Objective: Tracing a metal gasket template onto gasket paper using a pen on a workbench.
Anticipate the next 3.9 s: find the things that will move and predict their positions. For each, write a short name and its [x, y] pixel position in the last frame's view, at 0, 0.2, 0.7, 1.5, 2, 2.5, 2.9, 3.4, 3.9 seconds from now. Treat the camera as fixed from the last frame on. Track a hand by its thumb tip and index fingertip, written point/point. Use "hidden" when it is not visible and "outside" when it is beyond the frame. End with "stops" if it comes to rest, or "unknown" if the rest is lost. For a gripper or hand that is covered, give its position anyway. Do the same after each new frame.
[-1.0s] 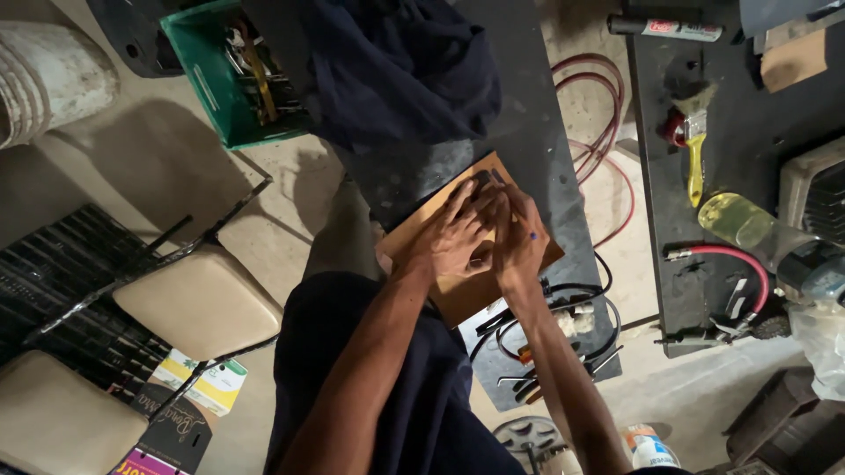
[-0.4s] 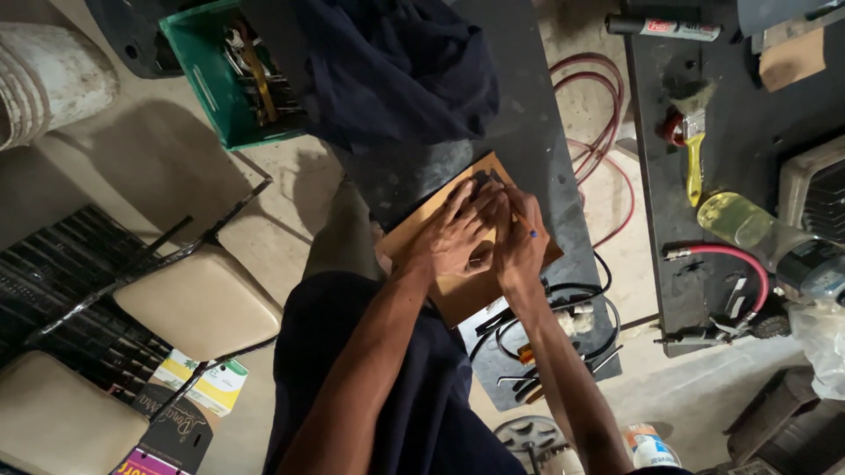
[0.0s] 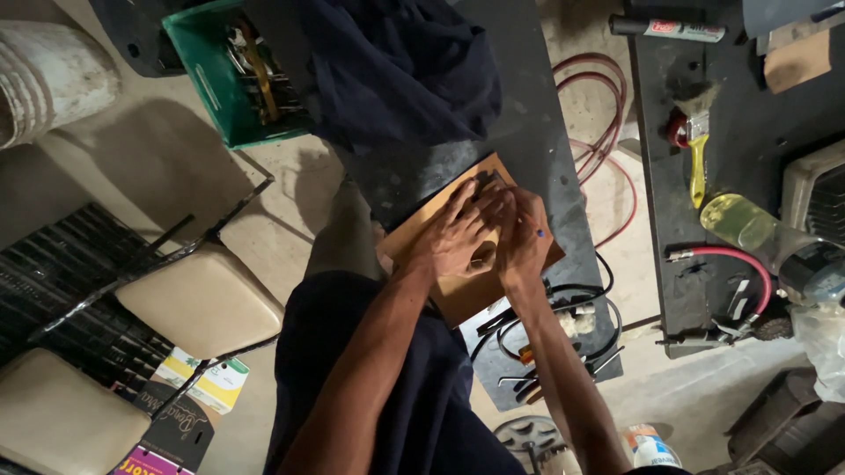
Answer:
blue-capped pen: [531, 224] [530, 224] [532, 224] [537, 226] [546, 231] [546, 228] [547, 230] [551, 237] [551, 236]
right hand: [504, 199]/[509, 184] [508, 196]/[509, 190] [508, 194]/[507, 187] [507, 195]/[506, 189] [523, 204]/[521, 205] [527, 206]/[527, 203] [523, 204]/[519, 206] [528, 212]/[517, 220] [528, 213]/[531, 207]

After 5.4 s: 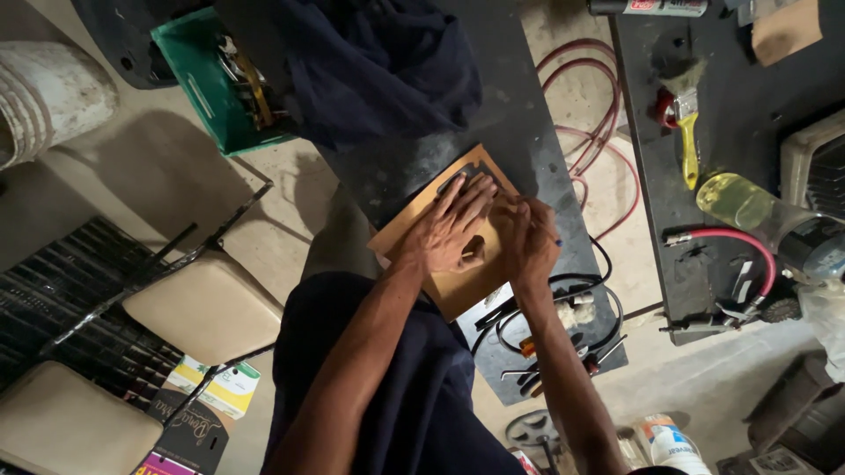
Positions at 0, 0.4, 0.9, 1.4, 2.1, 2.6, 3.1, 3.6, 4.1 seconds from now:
blue-capped pen: [540, 230] [541, 230] [537, 227] [536, 230] [538, 233] [534, 238] [536, 240] [507, 254] hidden
right hand: [518, 208]/[517, 204] [518, 209]/[519, 204] [509, 209]/[511, 203] [511, 207]/[511, 203] [517, 212]/[518, 208] [507, 208]/[513, 202] [509, 216]/[517, 203] [489, 239]/[500, 221] [499, 263]/[493, 241]

